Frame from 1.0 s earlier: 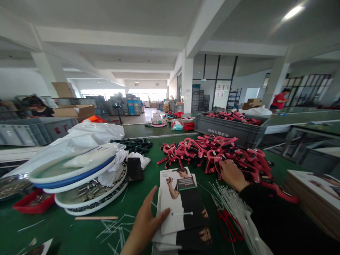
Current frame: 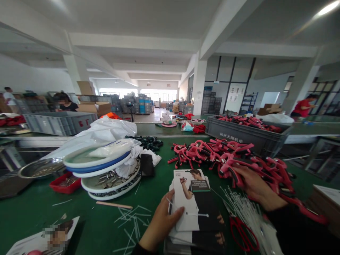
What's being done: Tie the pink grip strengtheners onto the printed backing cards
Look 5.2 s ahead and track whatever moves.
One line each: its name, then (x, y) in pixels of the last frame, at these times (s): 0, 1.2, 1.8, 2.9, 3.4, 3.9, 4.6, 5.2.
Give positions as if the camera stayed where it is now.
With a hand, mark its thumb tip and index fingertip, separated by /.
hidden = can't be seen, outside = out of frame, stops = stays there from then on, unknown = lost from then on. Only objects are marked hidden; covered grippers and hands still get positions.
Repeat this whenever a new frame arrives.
pink and black grip strengthener: hidden (202, 201) (198, 199) (196, 204) (198, 203) (191, 201) (194, 197) (194, 197)
printed backing card: (194, 200) (195, 207) stops
white zip tie: (199, 215) hidden hidden (207, 219) stops
white zip tie: (171, 203) hidden hidden hidden hidden (187, 188) (198, 183) (198, 184)
left hand: (181, 208)/(176, 190) (196, 216)/(200, 199) (186, 204)/(196, 196) (188, 206)/(197, 199) (191, 208)/(197, 202) (179, 198)/(188, 196) (194, 183)/(194, 183) (191, 185)/(194, 186)

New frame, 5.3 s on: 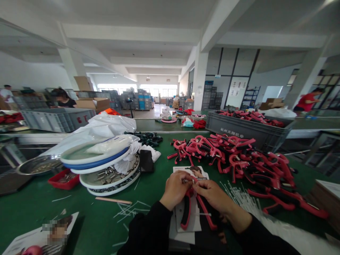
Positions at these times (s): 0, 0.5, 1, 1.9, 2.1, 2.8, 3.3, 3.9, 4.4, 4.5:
pink and black grip strengthener: (192, 193) (192, 193) (193, 193) (192, 194) (193, 193) (194, 200) (189, 198) (192, 199) (193, 202) (194, 202)
printed backing card: (195, 203) (195, 203) (195, 203) (195, 203) (195, 203) (195, 203) (195, 203) (194, 210) (195, 212) (196, 213)
white zip tie: (205, 214) (205, 214) (205, 214) (205, 214) (205, 214) (205, 214) (205, 214) (205, 230) stops
white zip tie: (197, 179) (193, 180) (192, 178) (191, 180) (191, 180) hidden hidden hidden hidden (186, 183)
left hand: (191, 181)/(193, 182) (191, 181)/(194, 181) (191, 182)/(196, 181) (193, 183)/(194, 180) (192, 184)/(194, 180) (191, 184)/(195, 187) (189, 191)/(187, 190) (196, 199)/(191, 193) (193, 196)/(192, 191) (187, 190)/(184, 183)
right hand: (192, 184)/(198, 196) (192, 185)/(197, 195) (193, 184)/(196, 192) (194, 183)/(193, 187) (194, 183)/(193, 187) (191, 188)/(188, 188) (194, 192)/(192, 197) (196, 206)/(196, 213) (203, 210)/(199, 212) (211, 218)/(201, 210)

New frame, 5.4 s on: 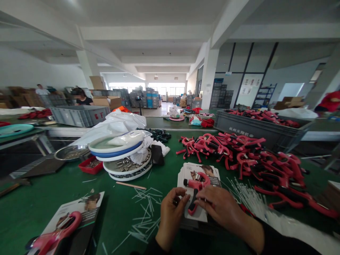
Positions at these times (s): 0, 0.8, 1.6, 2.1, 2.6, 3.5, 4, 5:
white zip tie: hidden hidden hidden hidden (196, 200) (205, 196) (208, 206) (207, 200)
left hand: (187, 196)/(186, 194) (190, 197)/(194, 197) (190, 198)/(193, 197) (193, 197)/(196, 199) (195, 199)/(195, 200) (201, 205)/(203, 204) (192, 197)/(194, 189) (197, 202)/(203, 199)
right hand: (198, 203)/(197, 203) (194, 199)/(202, 205) (194, 200)/(202, 206) (195, 199)/(200, 198) (194, 203)/(200, 205) (210, 200)/(207, 202) (214, 204)/(208, 193) (211, 202)/(209, 200)

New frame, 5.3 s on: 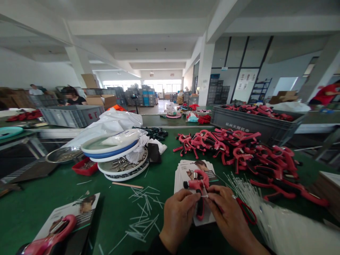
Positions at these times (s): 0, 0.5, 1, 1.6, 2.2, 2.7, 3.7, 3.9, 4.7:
white zip tie: (204, 196) (204, 196) (204, 195) (204, 196) (204, 196) (205, 198) (211, 198) hidden hidden
left hand: (194, 199)/(201, 196) (195, 200)/(201, 197) (196, 200)/(201, 197) (196, 200)/(202, 197) (197, 199)/(202, 197) (206, 203)/(207, 197) (209, 205)/(213, 203) (211, 208)/(212, 205) (206, 212)/(210, 200)
right hand: (209, 200)/(205, 198) (208, 198)/(205, 198) (207, 198)/(205, 198) (207, 198)/(205, 198) (206, 198)/(203, 199) (202, 201)/(207, 208) (217, 199)/(216, 207) (219, 204)/(214, 205) (210, 203)/(210, 210)

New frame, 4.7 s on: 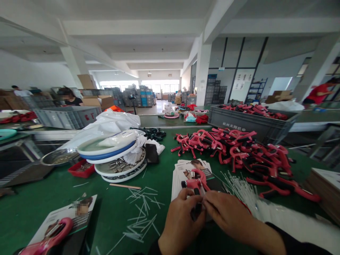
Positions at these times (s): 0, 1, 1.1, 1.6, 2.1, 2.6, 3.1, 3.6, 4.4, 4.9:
pink and black grip strengthener: (198, 184) (202, 182) (201, 182) (202, 183) (204, 184) (201, 183) (205, 184) (206, 183) (198, 179) (199, 181)
printed backing card: (198, 192) (200, 190) (200, 191) (201, 192) (204, 191) (202, 191) (205, 192) (205, 191) (193, 184) (195, 185)
red-handled scissors: (241, 207) (241, 207) (241, 207) (241, 207) (241, 207) (241, 207) (241, 207) (241, 207) (241, 207) (231, 205)
white zip tie: hidden hidden hidden hidden (214, 197) hidden hidden hidden (209, 191) (210, 196)
left hand: (203, 210)/(206, 199) (206, 203)/(207, 204) (202, 203)/(204, 203) (199, 200)/(202, 194) (200, 203)/(204, 199) (202, 200)/(207, 198) (202, 202)/(207, 202) (206, 203)/(210, 202) (196, 195)/(199, 195) (194, 197)/(196, 185)
right hand: (206, 202)/(206, 209) (216, 204)/(216, 209) (214, 205)/(212, 206) (215, 203)/(213, 205) (238, 197)/(241, 204) (216, 204)/(210, 201) (216, 211)/(211, 211) (222, 212)/(213, 210) (244, 197)/(237, 195) (236, 208)/(234, 206)

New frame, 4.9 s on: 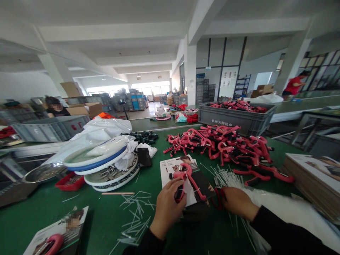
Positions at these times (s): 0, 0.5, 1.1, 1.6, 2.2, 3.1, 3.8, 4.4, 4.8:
red-handled scissors: (219, 196) (245, 205) (219, 194) (205, 182) (200, 176) (209, 186) (202, 192) (203, 187) (207, 190)
white zip tie: (197, 190) (194, 190) (194, 193) hidden hidden (190, 187) hidden hidden hidden
left hand: (182, 193)/(184, 182) (181, 192)/(188, 187) (182, 190)/(186, 192) (187, 187)/(186, 184) (186, 186)/(187, 188) (156, 179)/(157, 180) (175, 192)/(177, 186) (175, 192)/(177, 184) (177, 189)/(178, 183)
right hand: (224, 197)/(222, 196) (244, 198)/(238, 198) (216, 204)/(214, 192) (198, 190)/(207, 184) (189, 188)/(202, 181) (204, 202)/(207, 187) (204, 209)/(203, 191) (203, 199)/(201, 192) (206, 195)/(204, 195)

